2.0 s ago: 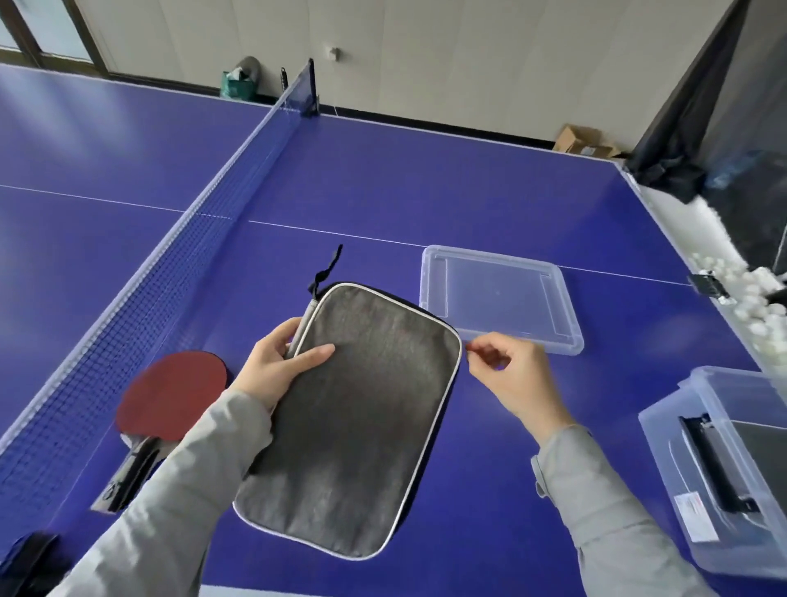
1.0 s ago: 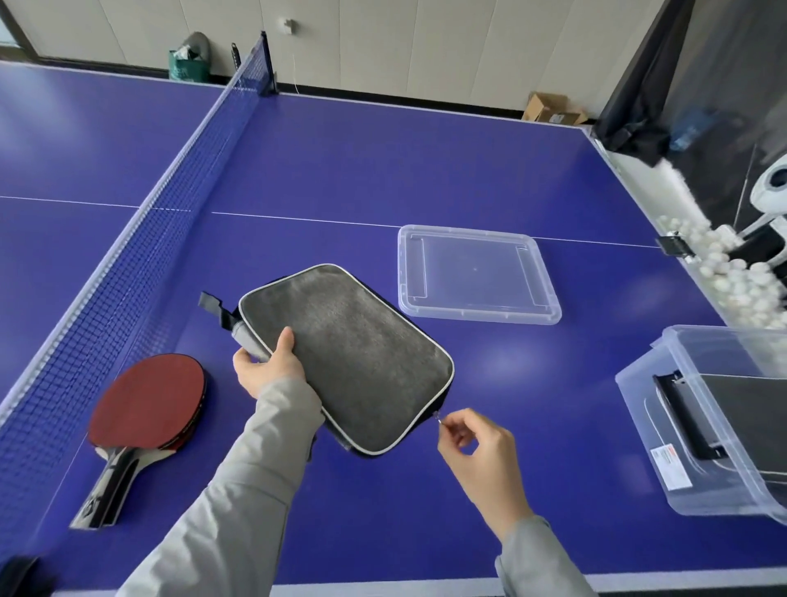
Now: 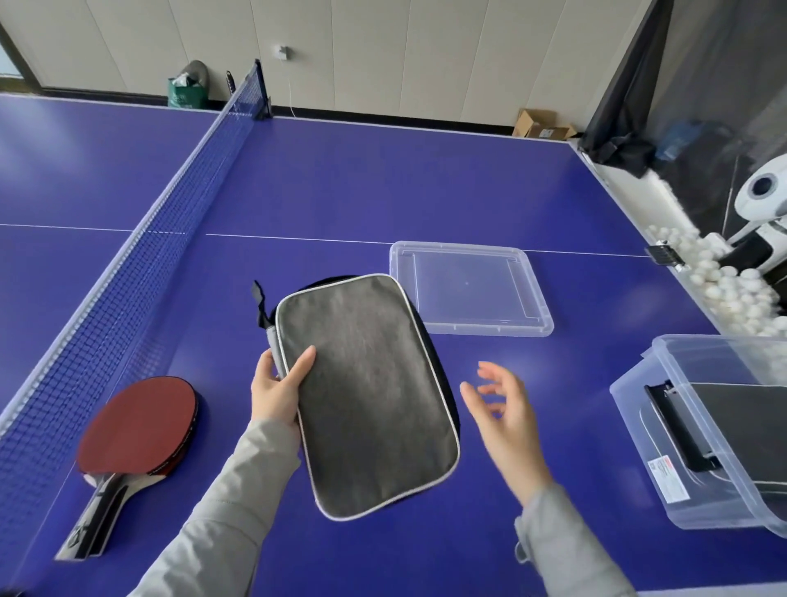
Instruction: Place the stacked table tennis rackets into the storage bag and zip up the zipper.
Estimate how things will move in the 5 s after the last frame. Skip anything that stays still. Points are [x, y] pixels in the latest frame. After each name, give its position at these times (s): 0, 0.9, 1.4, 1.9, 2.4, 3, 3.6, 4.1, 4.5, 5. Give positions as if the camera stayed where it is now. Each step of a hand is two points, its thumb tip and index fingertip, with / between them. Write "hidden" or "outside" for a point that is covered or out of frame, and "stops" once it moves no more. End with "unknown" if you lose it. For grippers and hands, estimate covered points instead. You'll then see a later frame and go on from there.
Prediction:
gray zippered racket bag with white piping: [366, 394] [410, 407] [398, 419] [395, 434] [395, 454] stops
stacked red table tennis rackets: [132, 442] [132, 442] [132, 442] [132, 442] [132, 442] [132, 442] [132, 442] [137, 439] [140, 438] [169, 416]
left hand: [315, 348]/[303, 348] [428, 398]/[413, 366] [403, 408]/[404, 379] [310, 417]/[312, 406] [298, 464]/[280, 430] [372, 479]/[342, 428] [252, 474]/[231, 455] [131, 511]/[94, 507] [124, 516]/[101, 515] [154, 491]/[136, 495]
right hand: [463, 387]/[471, 370] [416, 426]/[412, 410] [408, 430]/[410, 440] [478, 421]/[474, 423] [514, 477]/[513, 478] [431, 470]/[438, 431] [437, 479]/[453, 436] [441, 478]/[460, 437] [434, 476]/[452, 437] [450, 476]/[470, 440]

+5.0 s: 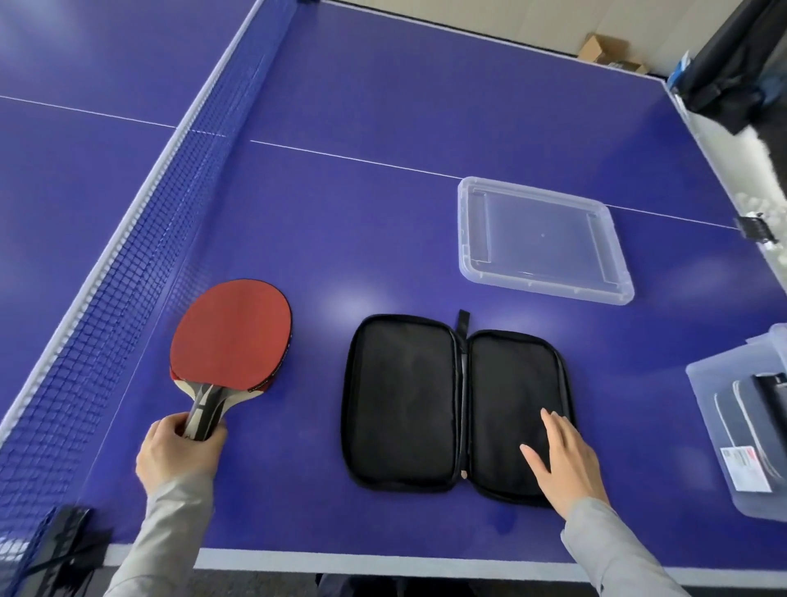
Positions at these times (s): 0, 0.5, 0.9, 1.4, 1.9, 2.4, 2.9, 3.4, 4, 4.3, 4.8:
gray zippered racket bag with white piping: [460, 407] [460, 407] [460, 407] [460, 407] [460, 407] [460, 407] [442, 407] [523, 414] [536, 411] [520, 419] [526, 422]
stacked red table tennis rackets: [229, 347] [432, 363] [519, 392] [520, 390] [521, 390] [530, 393] [530, 393] [530, 393] hidden hidden hidden
left hand: [219, 424]/[200, 426] [419, 433]/[404, 426] [517, 459]/[502, 454] [528, 456]/[508, 455] [529, 457]/[509, 454] [524, 453]/[484, 440] [360, 444]/[340, 436] [495, 493]/[505, 449] [528, 452]/[504, 419] [492, 398]/[455, 387] [519, 399]/[489, 385]
right hand: [525, 442]/[547, 408] [574, 450]/[590, 417] [571, 455]/[576, 417] [569, 460]/[573, 423] [568, 460]/[572, 423] [571, 461]/[575, 423] [574, 468]/[576, 430] [598, 456]/[595, 426] [596, 427]/[599, 423] [582, 437]/[579, 430] [589, 437]/[580, 408]

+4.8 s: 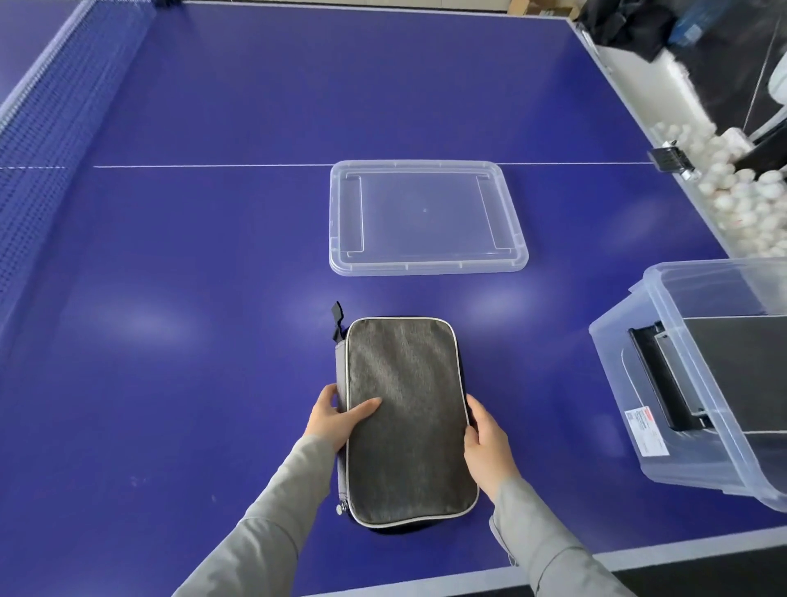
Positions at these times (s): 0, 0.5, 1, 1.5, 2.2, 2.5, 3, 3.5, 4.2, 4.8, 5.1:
gray zippered racket bag with white piping: [407, 421] [412, 421] [387, 387] [348, 347] [335, 351] [338, 357] [360, 368] [380, 392] [332, 417] [325, 429] [328, 425]
left hand: [379, 401]/[354, 390] [388, 401]/[360, 383] [352, 380]/[321, 376] [319, 352]/[286, 368] [298, 353]/[257, 365] [296, 359]/[261, 360] [309, 366]/[277, 343] [343, 395]/[316, 335] [311, 408]/[311, 333] [326, 407]/[346, 341] [328, 403]/[341, 338]
right hand: [470, 427]/[465, 395] [475, 424]/[468, 394] [486, 412]/[491, 392] [376, 465]/[395, 474] [441, 442]/[454, 466] [472, 397]/[486, 415] [464, 365]/[478, 379] [482, 323]/[484, 326] [464, 311]/[465, 307] [415, 310]/[409, 310] [401, 300]/[397, 300]

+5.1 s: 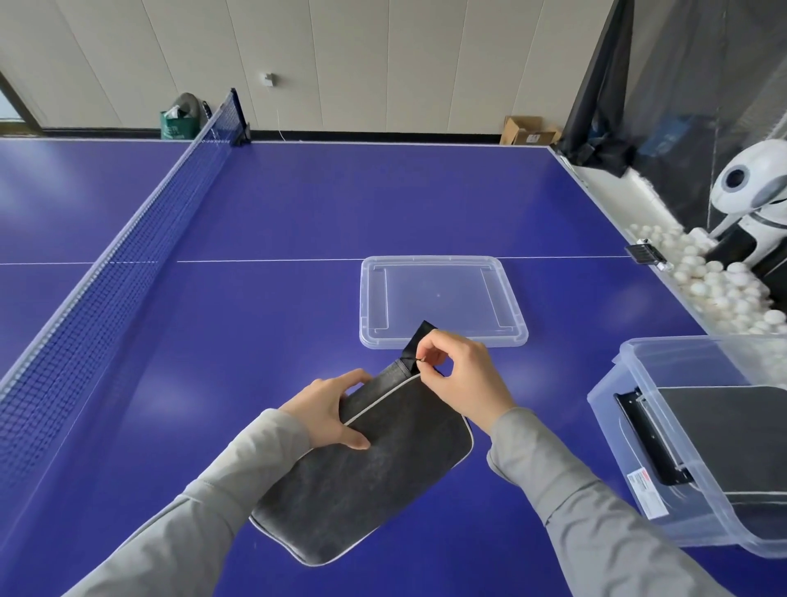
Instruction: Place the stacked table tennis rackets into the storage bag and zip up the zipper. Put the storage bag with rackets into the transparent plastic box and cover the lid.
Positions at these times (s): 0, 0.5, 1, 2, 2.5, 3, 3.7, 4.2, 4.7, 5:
gray zippered racket bag with white piping: [366, 465] [350, 390] [352, 368] [530, 421] outside outside [707, 429] [701, 428] [698, 418] [711, 414]
left hand: [369, 443]/[378, 393] [323, 384]/[291, 368] [331, 390]/[310, 375] [452, 418]/[442, 363] outside/[719, 425] outside/[765, 386] [719, 443]/[657, 407] [717, 446]/[655, 411] [746, 445]/[666, 414] [781, 427]/[685, 390]
right hand: [425, 362]/[422, 361] [429, 395]/[456, 362] [410, 395]/[444, 368] [664, 457]/[669, 411] outside outside outside outside outside outside

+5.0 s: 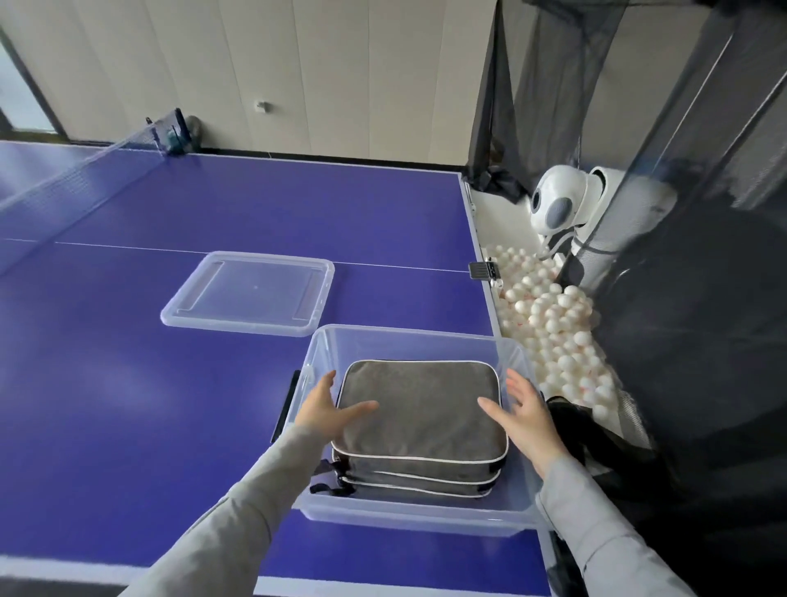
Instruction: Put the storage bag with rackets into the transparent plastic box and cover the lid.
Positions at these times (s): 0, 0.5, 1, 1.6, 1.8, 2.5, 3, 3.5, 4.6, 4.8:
transparent plastic box lid: [252, 292] [252, 292] [252, 292] [252, 292] [255, 293] [245, 271] [266, 255] [397, 344] [419, 424] [419, 425]
left hand: [375, 402]/[335, 368] [244, 358]/[210, 321] [154, 314]/[125, 290] [196, 299]/[174, 293] [201, 302]/[181, 298] [189, 282]/[169, 274] [193, 265]/[169, 251] [314, 364]/[274, 340] [338, 445]/[295, 409] [335, 439]/[296, 414]
right hand: [476, 403]/[502, 373] [373, 345]/[391, 316] [280, 294]/[308, 279] [305, 307]/[330, 304] [305, 313]/[328, 308] [300, 283]/[322, 273] [340, 274]/[368, 260] [496, 370]/[525, 348] [527, 467]/[553, 441] [526, 464]/[554, 440]

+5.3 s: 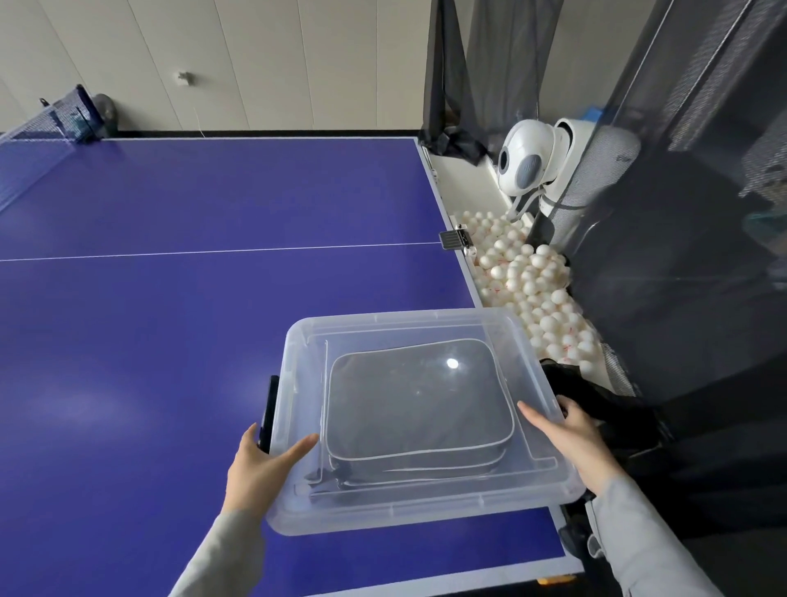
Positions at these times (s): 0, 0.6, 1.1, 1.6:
left hand: [318, 438]/[277, 426] [316, 440]/[279, 423] [315, 439]/[277, 411] [317, 437]/[277, 410]

